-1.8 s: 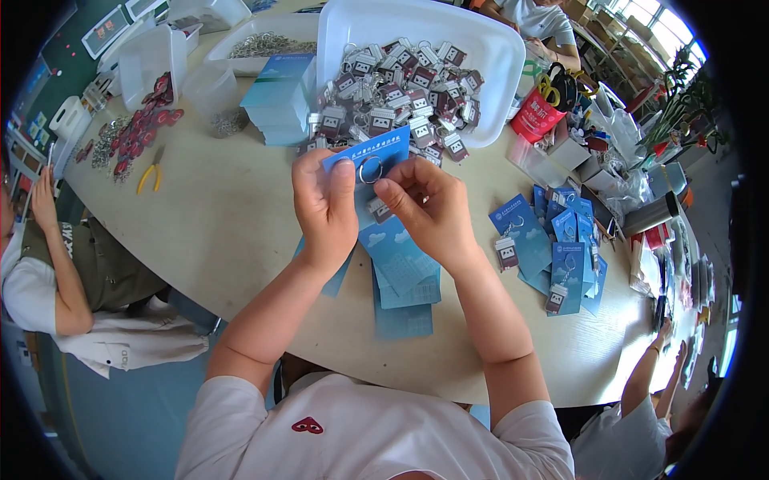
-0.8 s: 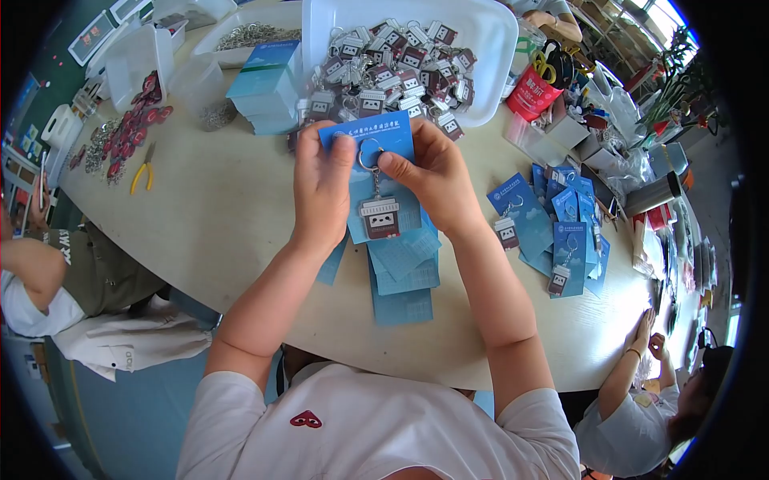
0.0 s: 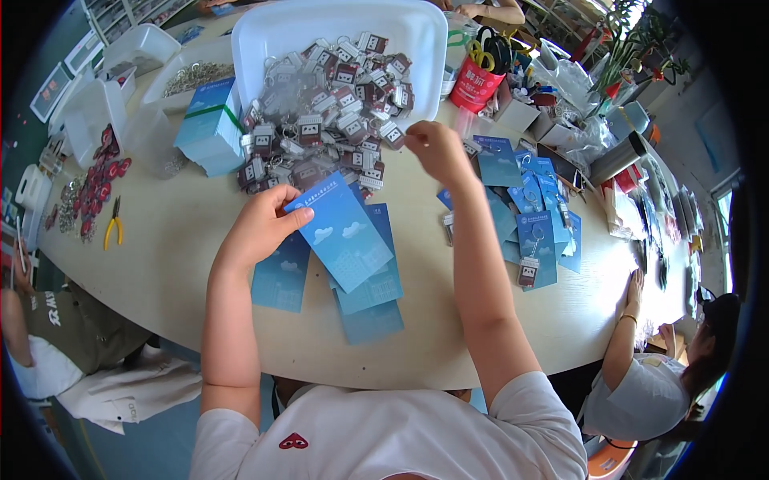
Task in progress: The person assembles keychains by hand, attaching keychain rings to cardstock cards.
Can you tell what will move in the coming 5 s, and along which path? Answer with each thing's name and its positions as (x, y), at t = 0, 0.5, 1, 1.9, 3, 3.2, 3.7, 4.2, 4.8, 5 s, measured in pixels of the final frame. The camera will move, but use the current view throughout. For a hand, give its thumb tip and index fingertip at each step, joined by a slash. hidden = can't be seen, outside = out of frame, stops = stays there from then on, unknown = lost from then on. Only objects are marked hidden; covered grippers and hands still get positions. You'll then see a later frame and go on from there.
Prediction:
blue backing card: (341, 232) (317, 216) (320, 219) (306, 206) (290, 189) (318, 197) (483, 170) stops
maroon and white keychain: hidden hidden hidden (376, 167) (325, 239) (328, 233) (444, 162) stops
blue backing card: hidden hidden hidden hidden hidden hidden (330, 216) (321, 188) (318, 194) (301, 191)
maroon and white keychain: hidden hidden hidden hidden hidden hidden hidden hidden (414, 144) (374, 145)
left hand: (311, 213)/(304, 210) (293, 174)/(299, 173) (307, 176)/(312, 174) (299, 175)/(294, 167) (262, 174)/(274, 172) (255, 178)/(264, 173) (320, 217)/(292, 198) (312, 192)/(313, 175) (311, 177)/(320, 177) (303, 176)/(310, 175)
right hand: (408, 140)/(410, 137) (385, 132)/(384, 127) (380, 136)/(382, 129) (391, 117)/(382, 119) (313, 211)/(328, 206) (310, 190)/(342, 170) (526, 138)/(534, 131) (389, 149)/(398, 134) (405, 139)/(409, 138) (373, 131)/(373, 133)

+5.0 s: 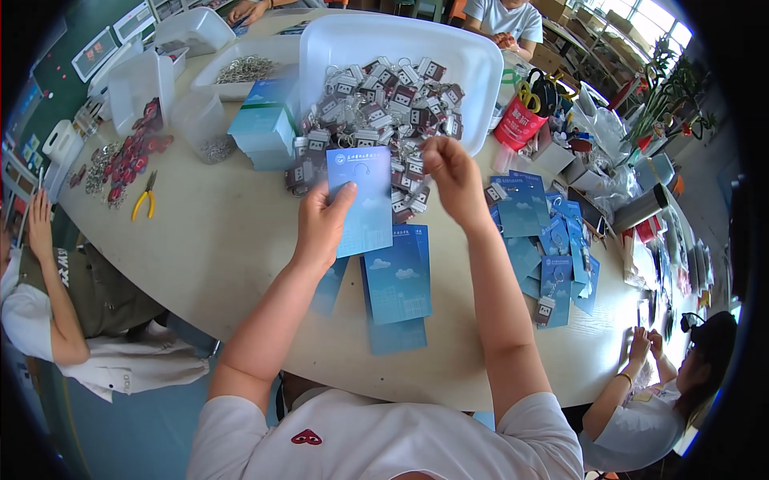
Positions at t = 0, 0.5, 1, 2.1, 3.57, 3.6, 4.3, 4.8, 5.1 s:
blue backing card: (361, 200) (364, 207) (376, 210) (527, 213) stops
maroon and white keychain: (430, 168) (382, 219) (387, 235) (525, 207) stops
blue backing card: (396, 276) (396, 276) (396, 276) (397, 263) (366, 236) (365, 236) (370, 236) stops
maroon and white keychain: hidden hidden hidden (418, 196) (388, 212) stops
left hand: (354, 186)/(360, 186) (358, 188)/(368, 180) (346, 187)/(361, 188) (369, 229)/(358, 231) (352, 189)/(356, 183) (350, 189)/(355, 183) (342, 188)/(349, 187) (341, 189)/(345, 186) (344, 194)/(346, 187)
right hand: (426, 154)/(425, 156) (377, 194)/(381, 186) (371, 198)/(382, 193) (417, 205)/(419, 196) (367, 217)/(385, 196) (365, 218)/(385, 197) stops

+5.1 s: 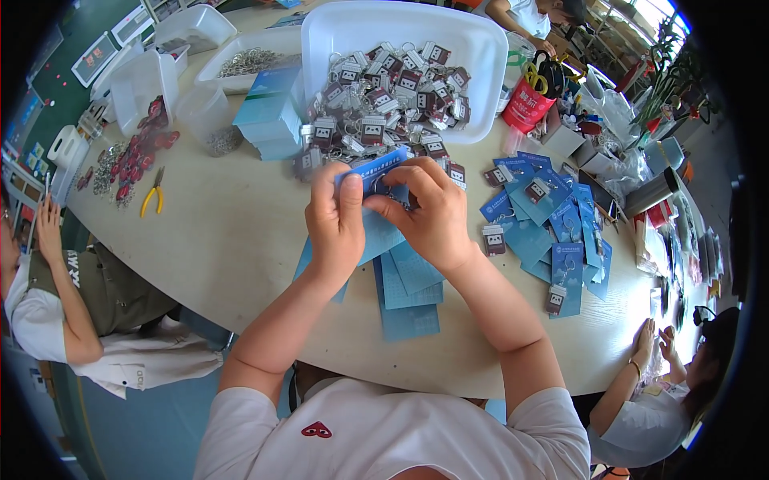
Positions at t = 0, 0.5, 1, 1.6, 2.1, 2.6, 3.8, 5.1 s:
blue backing card: (376, 210) (379, 214) (371, 199) (555, 191) (544, 179) (544, 179) (544, 179) hidden
maroon and white keychain: (398, 193) (400, 198) (399, 202) (553, 208) (519, 200) (519, 200) (519, 200) hidden
blue backing card: (417, 266) (417, 266) (417, 266) (419, 241) (415, 221) (425, 208) (393, 217) (539, 185)
maroon and white keychain: hidden hidden hidden (458, 176) (460, 165) (460, 187) (415, 245) (525, 197)
blue backing card: hidden hidden hidden hidden (416, 267) (416, 267) (416, 267) (396, 241)
maroon and white keychain: hidden hidden hidden hidden hidden (477, 185) (477, 185) (460, 191)
left hand: (352, 178)/(353, 171) (354, 179)/(356, 176) (313, 163)/(324, 160) (399, 234)/(377, 192) (386, 196)/(375, 201) (389, 193)/(374, 198) (360, 172)/(378, 172) (370, 215)/(357, 198)
right hand: (370, 206)/(394, 182) (373, 211)/(396, 186) (375, 200)/(390, 199) (557, 169)/(563, 162) (458, 194)/(455, 195) (482, 150)/(477, 154) (383, 215)/(407, 205) (448, 205)/(437, 185)

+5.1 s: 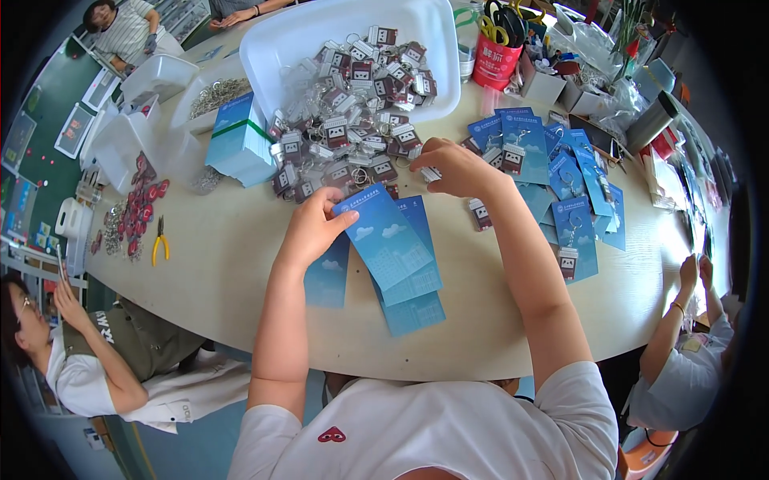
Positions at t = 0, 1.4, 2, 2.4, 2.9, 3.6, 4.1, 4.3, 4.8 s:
blue backing card: (383, 236) (389, 229) (378, 232) (360, 223) (365, 229) (356, 215) (503, 151) stops
maroon and white keychain: (430, 173) (369, 213) (355, 205) (346, 213) (353, 218) (349, 250) (508, 169) (475, 171) (475, 171)
blue backing card: (411, 274) (411, 274) (411, 274) (411, 274) (411, 274) (411, 274) (411, 274) (399, 250) (402, 261)
left hand: (354, 216)/(340, 201) (368, 191)/(364, 186) (363, 186)/(364, 177) (340, 178)/(345, 171) (341, 182)/(344, 175) (330, 186)/(332, 175) (383, 229)/(362, 214) (375, 227)/(359, 219) (381, 241)/(365, 223)
right hand: (433, 186)/(417, 169) (383, 188)/(377, 177) (381, 184)/(381, 176) (368, 201)/(377, 191) (369, 207)/(388, 200) (366, 195)/(389, 191) (519, 105)/(522, 91) (429, 155)/(435, 151) (413, 170)/(413, 167)

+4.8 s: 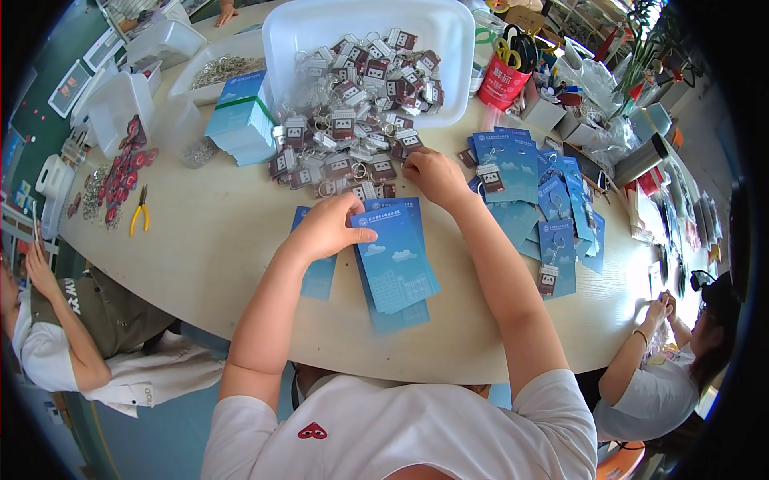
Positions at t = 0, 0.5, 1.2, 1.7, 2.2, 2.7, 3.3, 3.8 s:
blue backing card: (394, 258) (385, 235) (369, 221) (373, 225) (378, 221) (359, 195) (505, 166) (491, 165)
maroon and white keychain: (408, 143) (413, 138) (382, 183) (390, 243) (393, 245) (355, 233) (503, 178) hidden
blue backing card: (406, 211) (406, 211) (406, 211) (406, 211) (406, 211) (406, 211) (417, 247) (419, 253)
left hand: (372, 236)/(358, 217) (359, 203)/(350, 198) (342, 167)/(344, 168) (339, 172)/(348, 176) (330, 168)/(343, 174) (302, 165)/(315, 167) (392, 230)/(365, 188) (401, 243)/(392, 207)
right hand: (410, 172)/(410, 169) (435, 127)/(421, 130) (370, 193)/(382, 167) (360, 214)/(378, 189) (361, 211)/(390, 196) (367, 201)/(402, 190) (496, 119)/(500, 112) (413, 156)/(418, 151)

